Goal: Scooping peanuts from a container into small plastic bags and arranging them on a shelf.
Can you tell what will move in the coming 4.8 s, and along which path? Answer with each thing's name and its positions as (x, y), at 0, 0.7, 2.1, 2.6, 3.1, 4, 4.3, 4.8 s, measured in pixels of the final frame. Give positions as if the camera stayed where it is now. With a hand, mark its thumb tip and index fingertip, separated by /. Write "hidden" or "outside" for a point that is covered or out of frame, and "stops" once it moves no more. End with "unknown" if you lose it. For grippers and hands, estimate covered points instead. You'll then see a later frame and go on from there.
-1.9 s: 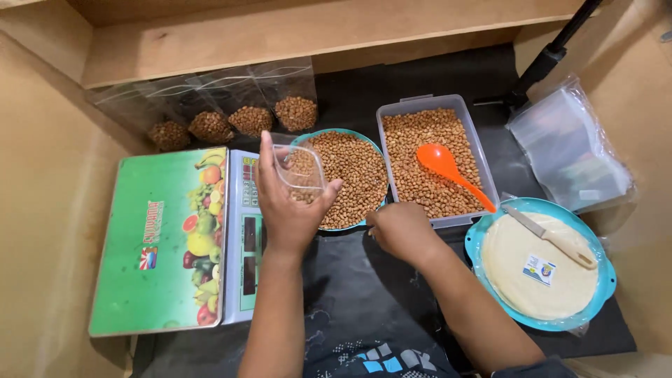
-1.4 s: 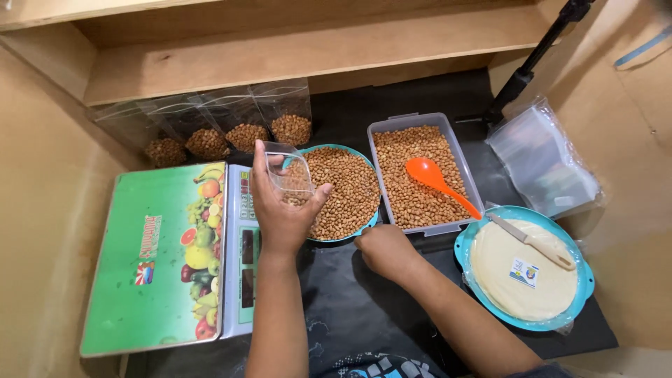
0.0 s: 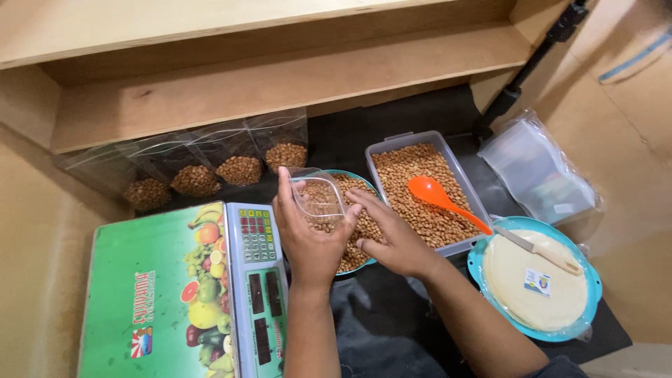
clear zip bag of peanuts: (318, 202) (384, 219) (396, 159) (369, 156) (379, 166) (376, 163) (377, 162) (398, 187)
left hand: (357, 208)/(280, 169) (440, 260)/(355, 167) (404, 203)/(394, 174) (393, 205)/(378, 171) (398, 215)/(378, 180) (390, 208)/(377, 182) (390, 208)/(377, 183) (403, 221)/(389, 186)
right hand: (360, 241)/(352, 192) (395, 273)/(371, 206) (443, 171)/(406, 151) (416, 204)/(401, 167) (402, 219)/(389, 189) (404, 215)/(391, 196) (404, 211)/(390, 193) (410, 219)/(400, 191)

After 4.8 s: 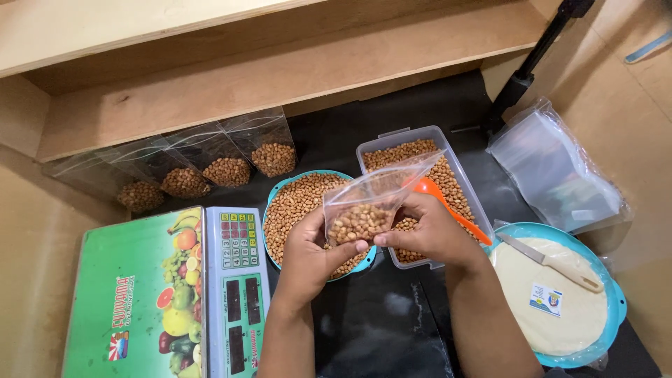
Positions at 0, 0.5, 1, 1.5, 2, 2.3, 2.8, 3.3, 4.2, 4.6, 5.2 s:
clear zip bag of peanuts: (365, 205) (355, 182) (347, 176) (339, 172) (325, 166) (323, 166) (321, 165) (346, 172) (364, 173) stops
left hand: (366, 246)/(355, 204) (370, 237)/(357, 204) (368, 241)/(355, 198) (366, 242)/(350, 195) (346, 227)/(344, 193) (348, 225)/(345, 192) (352, 226)/(344, 189) (366, 243)/(353, 195) (371, 236)/(359, 203) (370, 235)/(359, 205) (372, 238)/(362, 209)
right hand: (378, 240)/(370, 208) (376, 231)/(370, 204) (375, 236)/(368, 212) (375, 239)/(367, 200) (379, 233)/(380, 182) (378, 219)/(381, 199) (383, 211)/(381, 195) (374, 234)/(367, 187) (379, 234)/(376, 194) stops

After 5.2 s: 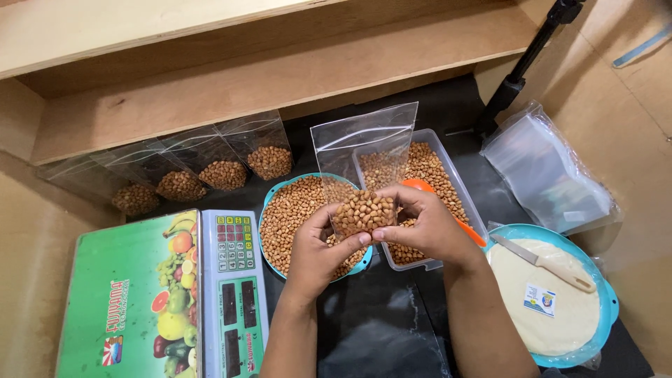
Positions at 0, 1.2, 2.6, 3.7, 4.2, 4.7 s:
left hand: (369, 238)/(360, 209) (370, 235)/(362, 210) (371, 233)/(361, 205) (367, 233)/(356, 203) (363, 231)/(351, 203) (358, 229)/(352, 202)

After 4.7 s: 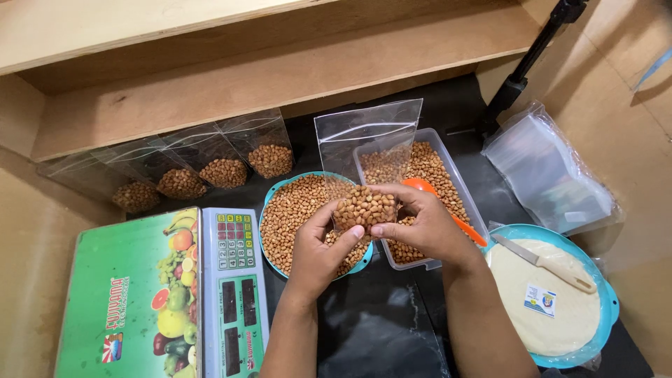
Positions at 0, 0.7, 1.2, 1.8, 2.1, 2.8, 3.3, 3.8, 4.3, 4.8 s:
clear zip bag of peanuts: (366, 171) (367, 171) (366, 172) (367, 172) (367, 172) (370, 171) (398, 186) (616, 244) (537, 243) (315, 253)
left hand: (361, 230)/(354, 202) (358, 228)/(355, 201) (357, 228)/(354, 202) (356, 228)/(355, 203) (357, 229)/(355, 204) (359, 227)/(357, 201) (402, 256)/(396, 213) (567, 297)/(579, 250) (502, 300)/(507, 249) (309, 324)/(300, 268)
right hand: (373, 233)/(367, 190) (375, 232)/(370, 190) (375, 231)/(370, 192) (374, 232)/(371, 192) (376, 232)/(371, 192) (378, 232)/(373, 191) (421, 259)/(410, 208) (570, 303)/(573, 255) (515, 297)/(519, 249) (335, 309)/(324, 258)

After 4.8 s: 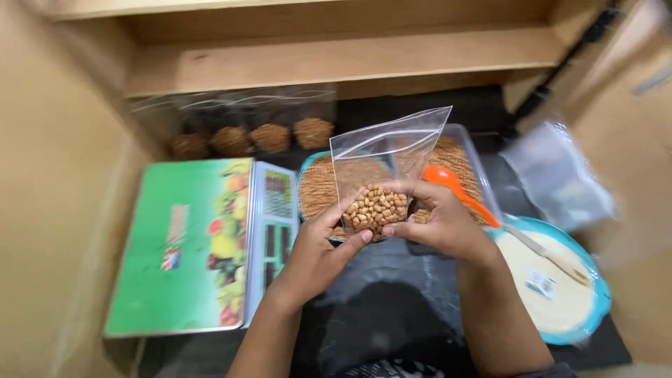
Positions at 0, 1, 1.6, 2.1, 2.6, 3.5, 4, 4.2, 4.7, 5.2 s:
clear zip bag of peanuts: (381, 178) (175, 215) (171, 224) (163, 223) (161, 221) (147, 210) stops
left hand: (370, 235)/(363, 194) (155, 264)/(132, 233) (156, 266)/(125, 234) (154, 260)/(128, 234) (157, 261)/(131, 232) (346, 248)/(319, 205) (376, 241)/(356, 202) (375, 237)/(354, 197) (375, 223)/(356, 191) (373, 226)/(358, 200)
right hand: (387, 235)/(381, 192) (187, 240)/(184, 206) (185, 234)/(167, 197) (186, 239)/(166, 211) (191, 242)/(162, 204) (369, 219)/(374, 186) (393, 214)/(402, 185) (395, 213)/(403, 185) (396, 212)/(397, 192) (406, 210)/(407, 193)

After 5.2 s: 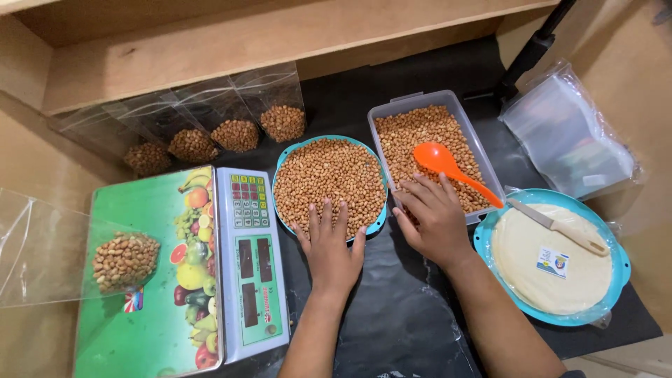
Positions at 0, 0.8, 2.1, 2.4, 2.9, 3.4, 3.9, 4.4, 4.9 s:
left hand: (363, 231)/(342, 204) (362, 231)/(345, 204) (355, 227)/(349, 219) (352, 225)/(348, 219) (347, 225)/(346, 219) (345, 224)/(344, 218) (347, 223)/(342, 222) (345, 224)/(332, 198) (340, 260)/(297, 223)
right hand: (398, 211)/(397, 192) (395, 210)/(403, 185) (397, 208)/(403, 196) (397, 208)/(406, 202) (400, 203)/(409, 202) (401, 202)/(409, 203) (402, 201)/(410, 205) (396, 207)/(405, 193) (367, 233)/(380, 192)

